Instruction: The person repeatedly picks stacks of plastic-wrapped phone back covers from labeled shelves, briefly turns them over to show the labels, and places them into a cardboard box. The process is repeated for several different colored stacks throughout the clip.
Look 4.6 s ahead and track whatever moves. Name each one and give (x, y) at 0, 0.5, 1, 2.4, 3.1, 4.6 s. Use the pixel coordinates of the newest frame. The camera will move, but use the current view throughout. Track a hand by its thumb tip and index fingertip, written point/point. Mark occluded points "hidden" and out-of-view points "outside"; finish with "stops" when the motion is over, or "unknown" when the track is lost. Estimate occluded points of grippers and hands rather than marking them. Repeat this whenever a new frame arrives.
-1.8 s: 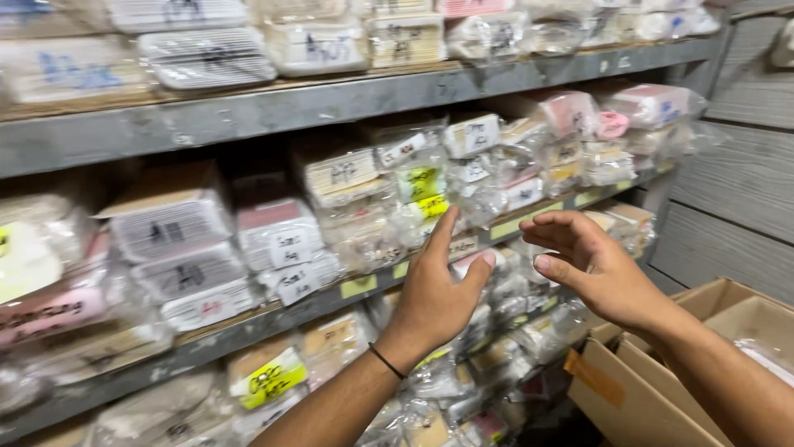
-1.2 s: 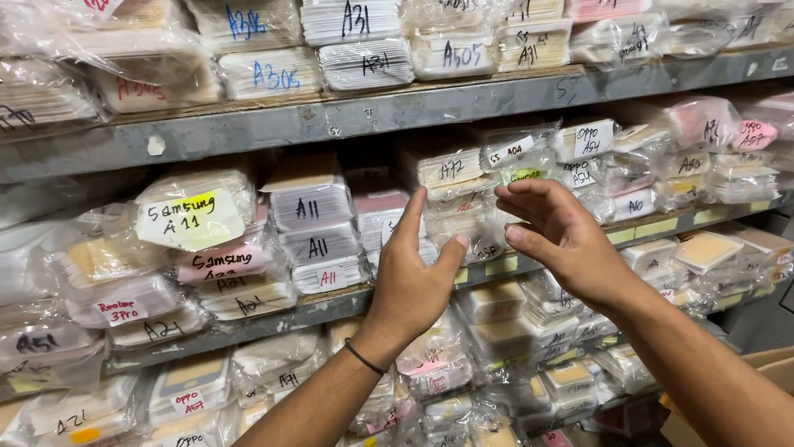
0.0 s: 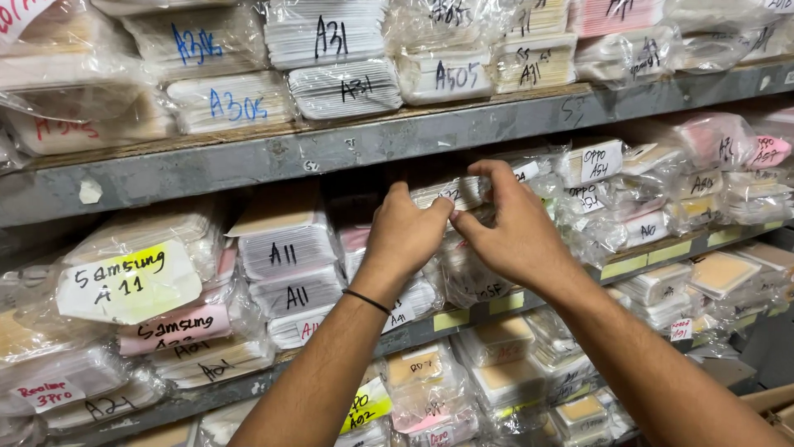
tan OPPO A72 pack in plastic wrap: (440, 189) (442, 194) (443, 197) (441, 233) (444, 268) (440, 406)
left hand: (446, 200)/(416, 194) (449, 206)/(420, 200) (451, 210)/(410, 190) (438, 269)/(403, 237) (431, 337)/(391, 283) (423, 433)/(371, 360)
right hand: (453, 214)/(471, 167) (473, 214)/(486, 167) (481, 211)/(489, 162) (499, 233)/(507, 213) (489, 318)/(504, 280) (487, 430)/(498, 382)

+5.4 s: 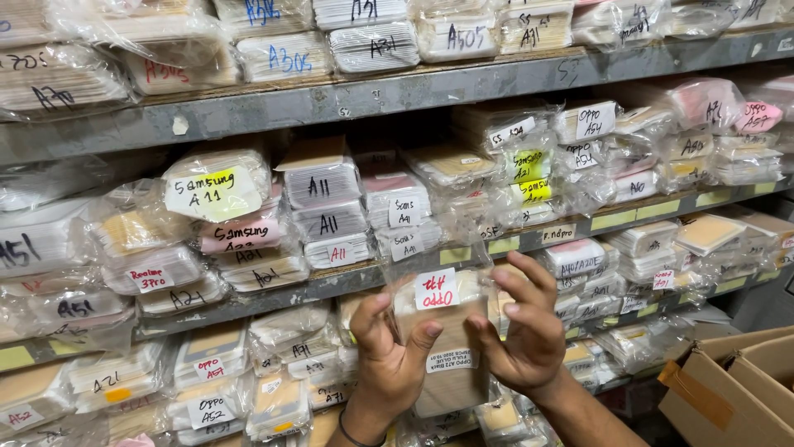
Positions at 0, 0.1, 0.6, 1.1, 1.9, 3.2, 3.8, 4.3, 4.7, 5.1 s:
tan OPPO A72 pack in plastic wrap: (443, 335) (444, 339) (437, 337) (446, 347) (443, 354) (442, 333) (548, 325) (761, 314) outside outside
left hand: (431, 325)/(386, 296) (433, 328)/(414, 299) (440, 328)/(405, 277) (435, 315)/(417, 284) (433, 327)/(422, 293) (420, 291)/(412, 277) (525, 277)/(515, 268) (719, 266)/(704, 256) outside outside
right hand: (477, 319)/(508, 308) (464, 343)/(484, 321) (470, 320)/(479, 268) (467, 311)/(485, 258) (470, 298)/(489, 265) (478, 314)/(495, 258) (585, 316)/(618, 265) outside outside outside

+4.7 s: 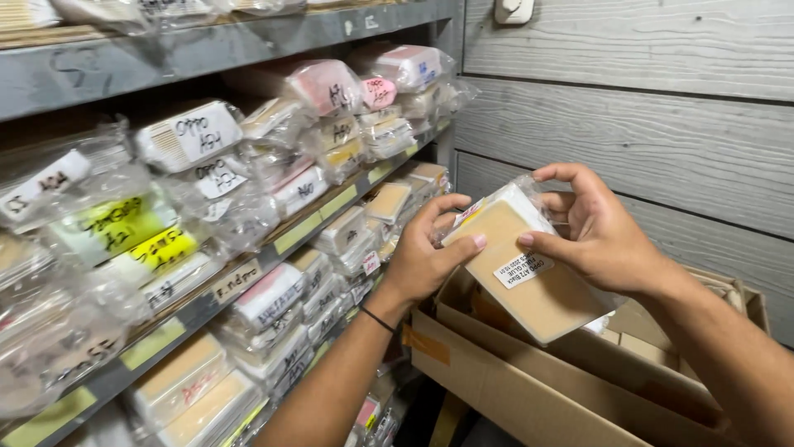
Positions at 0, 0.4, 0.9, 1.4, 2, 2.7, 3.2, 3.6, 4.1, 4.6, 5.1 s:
tan OPPO A72 pack in plastic wrap: (531, 263) (574, 263) (563, 307) (554, 312) (546, 317) (548, 320) (550, 318) (557, 320) (557, 310) hidden hidden
left hand: (480, 241)/(470, 204) (548, 247)/(547, 215) (530, 298)/(526, 280) (524, 304)/(529, 289) (508, 308)/(531, 289) (515, 290)/(521, 298) (521, 299)/(515, 306) (533, 312)/(521, 314) (550, 295)/(545, 290) (462, 302)/(457, 251) (241, 418)/(211, 323)
right hand: (524, 242)/(532, 180) (557, 246)/(557, 193) (542, 299)/(545, 262) (542, 308)/(549, 279) (551, 326)/(549, 285) (563, 325)/(555, 312) (561, 312)/(551, 310) (560, 326)/(543, 309) (572, 323)/(556, 303) (489, 307)/(481, 276) (298, 390)/(280, 328)

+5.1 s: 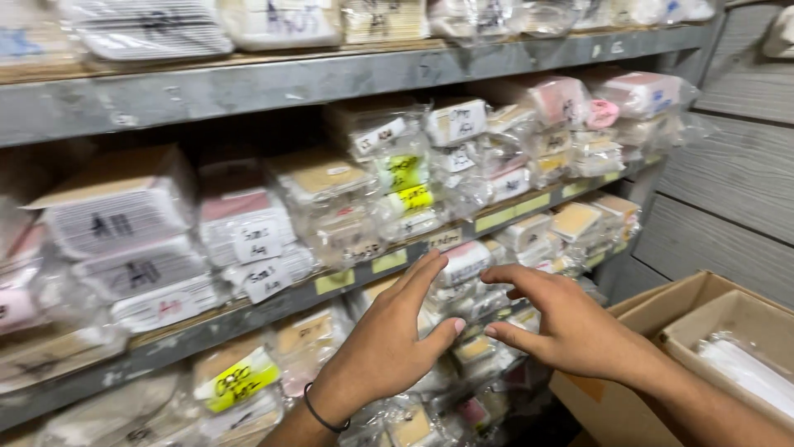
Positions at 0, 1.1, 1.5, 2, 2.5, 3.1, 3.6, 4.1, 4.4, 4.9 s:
tan, white and pink A11 pack in plastic wrap: (112, 205) (112, 205) (112, 205) (129, 196) (141, 191) (145, 193) (148, 189) (144, 188) (136, 189) (118, 213)
left hand: (457, 323)/(445, 254) (165, 291)/(77, 217) (147, 254)/(64, 183) (123, 236)/(80, 167) (137, 182)/(82, 156) (113, 202)/(88, 149) (115, 184)/(83, 154) (116, 170)/(94, 178) (109, 176)/(92, 176) (107, 266)/(74, 223)
right hand: (489, 329)/(482, 280) (193, 330)/(186, 252) (196, 265)/(163, 190) (212, 237)/(184, 172) (193, 218)/(177, 162) (199, 219)/(180, 161) (200, 217)/(173, 160) (193, 211)/(171, 159) (192, 216)/(172, 167) (186, 250)/(190, 204)

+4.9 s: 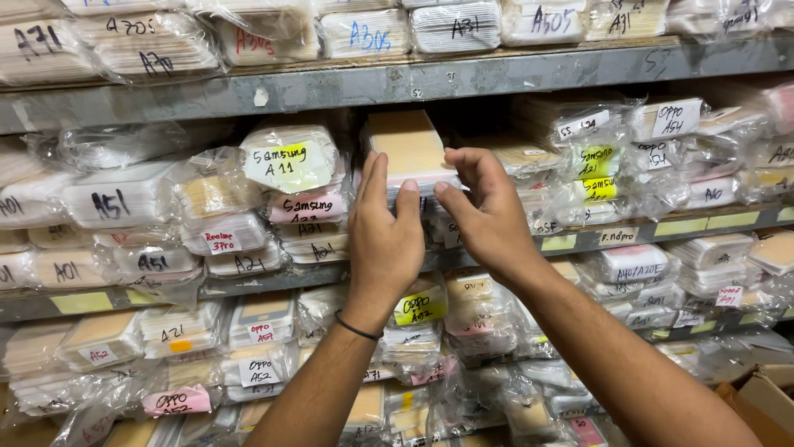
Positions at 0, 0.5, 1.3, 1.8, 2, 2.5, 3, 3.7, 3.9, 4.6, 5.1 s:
tan, white and pink A11 pack in plastic wrap: (407, 155) (410, 167) (428, 203) (447, 241) (449, 238) (458, 237) (466, 243) (436, 258) (418, 252) (450, 255) (509, 249)
left hand: (408, 186)/(384, 157) (432, 224)/(389, 187) (417, 276)/(398, 242) (425, 330)/(406, 283) (428, 329)/(408, 281) (430, 330)/(414, 278) (491, 295)/(404, 227) (434, 282)/(427, 233) (420, 278)/(408, 233) (463, 289)/(436, 239) (517, 276)/(472, 224)
right hand: (439, 188)/(444, 157) (455, 190)/(460, 169) (467, 242)/(473, 229) (489, 295)/(496, 277) (495, 295)/(502, 277) (494, 294)/(512, 275) (477, 316)/(506, 302) (505, 361)/(506, 266) (515, 307)/(485, 256) (529, 309)/(507, 245) (576, 337)/(576, 248)

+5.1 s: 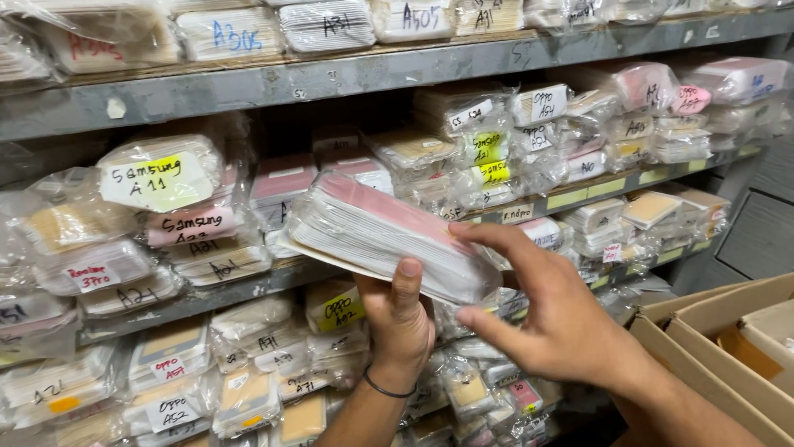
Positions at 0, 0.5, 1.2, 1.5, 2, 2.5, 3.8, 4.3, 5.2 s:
tan, white and pink A11 pack in plastic wrap: (391, 240) (485, 223) (670, 227) (759, 249) outside outside outside outside outside
left hand: (411, 264)/(372, 219) (529, 249)/(476, 202) (603, 235)/(571, 150) (662, 245)/(714, 198) outside outside outside outside outside
right hand: (462, 313)/(456, 231) (531, 267)/(560, 222) (716, 281)/(745, 223) outside outside outside outside outside outside

